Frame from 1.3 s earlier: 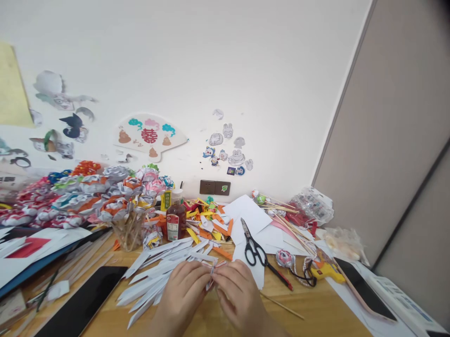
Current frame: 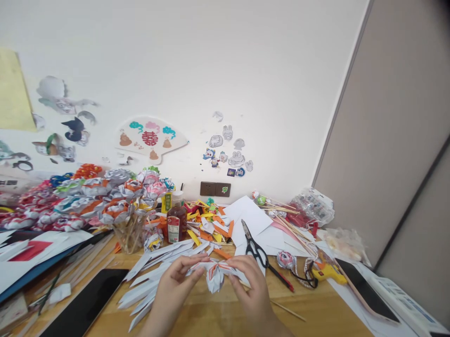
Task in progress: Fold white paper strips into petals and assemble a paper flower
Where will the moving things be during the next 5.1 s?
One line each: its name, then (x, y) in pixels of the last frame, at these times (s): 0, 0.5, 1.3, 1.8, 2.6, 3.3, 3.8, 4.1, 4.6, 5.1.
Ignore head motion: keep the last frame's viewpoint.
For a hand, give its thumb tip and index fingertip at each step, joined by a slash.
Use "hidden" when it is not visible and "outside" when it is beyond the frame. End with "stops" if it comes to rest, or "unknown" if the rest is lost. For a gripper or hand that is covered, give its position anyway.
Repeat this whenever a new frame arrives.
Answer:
white and orange paper flower: (215, 275) (216, 278) (215, 291) (212, 297) (216, 298) (217, 293) (218, 298) (218, 310) (218, 323) (218, 322)
left hand: (204, 267)/(199, 266) (203, 270)/(198, 270) (202, 278)/(195, 276) (202, 277)/(195, 276) (215, 280)/(217, 278) (214, 284)/(219, 280) (216, 285)/(216, 292) (219, 293)/(216, 296) (220, 304)/(210, 304) (217, 303)/(212, 305)
right hand: (232, 274)/(227, 266) (232, 283)/(228, 274) (232, 301)/(225, 289) (231, 303)/(224, 287) (220, 287)/(220, 287) (221, 283)/(220, 282) (219, 286)/(221, 285) (218, 296)/(221, 292) (218, 307)/(223, 302) (217, 305)/(220, 300)

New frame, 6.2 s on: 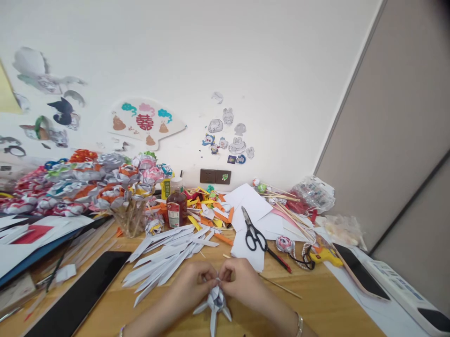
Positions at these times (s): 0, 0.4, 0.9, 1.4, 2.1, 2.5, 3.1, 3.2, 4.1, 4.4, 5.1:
white and orange paper flower: (216, 301) (210, 302) (211, 296) (212, 294) (213, 288) (214, 290) (214, 297) (213, 295) (208, 282) (207, 274) (210, 274)
left hand: (217, 281)/(217, 288) (220, 279)/(215, 280) (212, 269)/(209, 274) (211, 267)/(209, 273) (216, 281)/(217, 278) (217, 279)/(213, 282) (218, 286)/(215, 289) (216, 283)/(215, 286) (215, 264)/(206, 272) (213, 259)/(206, 264) (217, 270)/(216, 265)
right hand: (221, 285)/(217, 285) (216, 286)/(210, 285) (214, 281)/(211, 293) (213, 283)/(207, 286) (220, 274)/(211, 279) (218, 277)/(212, 281) (218, 281)/(214, 289) (217, 280)/(213, 286) (220, 284)/(207, 269) (216, 283)/(207, 266) (219, 275)/(210, 268)

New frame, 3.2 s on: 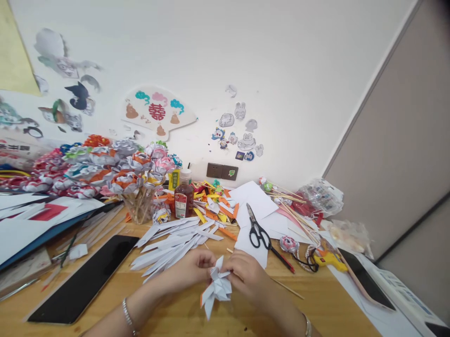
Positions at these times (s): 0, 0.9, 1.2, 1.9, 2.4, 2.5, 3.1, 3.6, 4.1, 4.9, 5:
white and orange paper flower: (218, 286) (214, 272) (213, 265) (217, 265) (216, 271) (217, 271) (219, 252) (221, 249) (214, 254) (211, 247) (207, 244)
wooden skewer: (273, 280) (273, 280) (273, 280) (273, 280) (273, 280) (273, 280) (273, 280) (273, 280) (273, 280) (265, 258) (265, 254)
left hand: (222, 274)/(220, 277) (222, 256)/(212, 263) (220, 251)/(212, 256) (223, 262)/(223, 257) (222, 268)/(225, 264) (222, 269)/(225, 265) (219, 253)/(214, 253) (211, 244)/(211, 238) (212, 258)/(216, 244) (212, 253)/(212, 241) (210, 249)/(206, 237)
right hand: (223, 272)/(219, 277) (227, 276)/(215, 260) (223, 274)/(214, 257) (226, 267)/(217, 259) (223, 276)/(217, 264) (222, 276)/(217, 266) (232, 255)/(230, 235) (234, 257)/(224, 242) (226, 263)/(224, 256) (239, 246)/(233, 245) (240, 246)/(232, 244)

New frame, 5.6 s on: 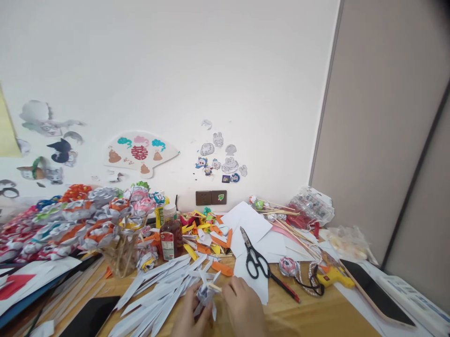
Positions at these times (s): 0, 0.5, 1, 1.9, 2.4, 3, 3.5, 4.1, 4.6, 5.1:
white and orange paper flower: (205, 295) (209, 310) (213, 316) (211, 320) (211, 319) (213, 317) stops
wooden skewer: (243, 301) (262, 305) (266, 306) (265, 310) (267, 312) (268, 315) (264, 310) stops
left hand: (210, 301)/(205, 287) (210, 316)/(205, 316) (213, 322)/(210, 311) (215, 324)/(215, 320) unknown
right hand: (229, 292)/(225, 299) (221, 301)/(221, 303) (221, 303)/(222, 310) (215, 316)/(221, 311) (218, 316)/(220, 312) (221, 310)/(220, 304) (218, 300)/(222, 306) (216, 298)/(221, 306) (219, 300)/(221, 307) (222, 296)/(222, 305)

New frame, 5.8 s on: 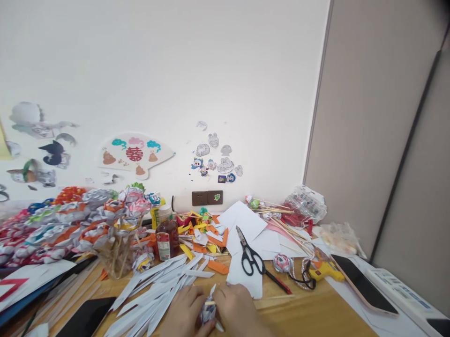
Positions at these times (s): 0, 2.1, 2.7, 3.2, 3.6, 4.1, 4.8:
white and orange paper flower: (209, 311) (210, 309) (206, 300) (204, 297) (205, 304) (205, 311) (205, 312)
wooden skewer: (255, 300) (255, 300) (257, 300) (253, 287) (249, 286) (247, 283) (244, 290)
left hand: (210, 318)/(211, 306) (212, 316)/(212, 303) (210, 308)/(208, 291) (208, 306)/(207, 289) (210, 313)/(212, 297) (212, 316)/(215, 307) (207, 302)/(212, 310)
right hand: (219, 295)/(217, 303) (218, 302)/(217, 302) (217, 291)/(216, 284) (214, 299)/(216, 302) (209, 305)/(212, 307) (206, 309)/(215, 312) (208, 312)/(209, 311)

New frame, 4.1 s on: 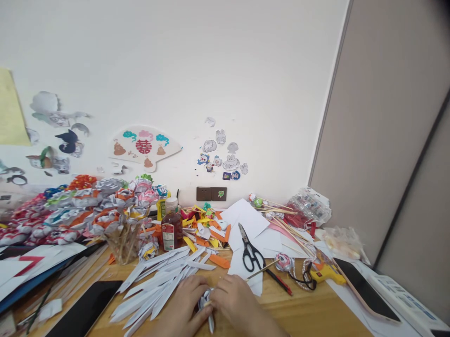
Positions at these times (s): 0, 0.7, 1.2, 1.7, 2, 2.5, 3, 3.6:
wooden skewer: (247, 278) (244, 284) (244, 284) (244, 284) (244, 280) (244, 285) stops
left hand: (213, 306)/(216, 298) (209, 293)/(213, 300) (211, 294)/(213, 299) (212, 293)/(214, 300) (211, 292)/(213, 300) (211, 291)/(213, 298) (211, 295)/(213, 296) (212, 298)/(213, 294)
right hand: (207, 299)/(216, 303) (209, 303)/(210, 301) stops

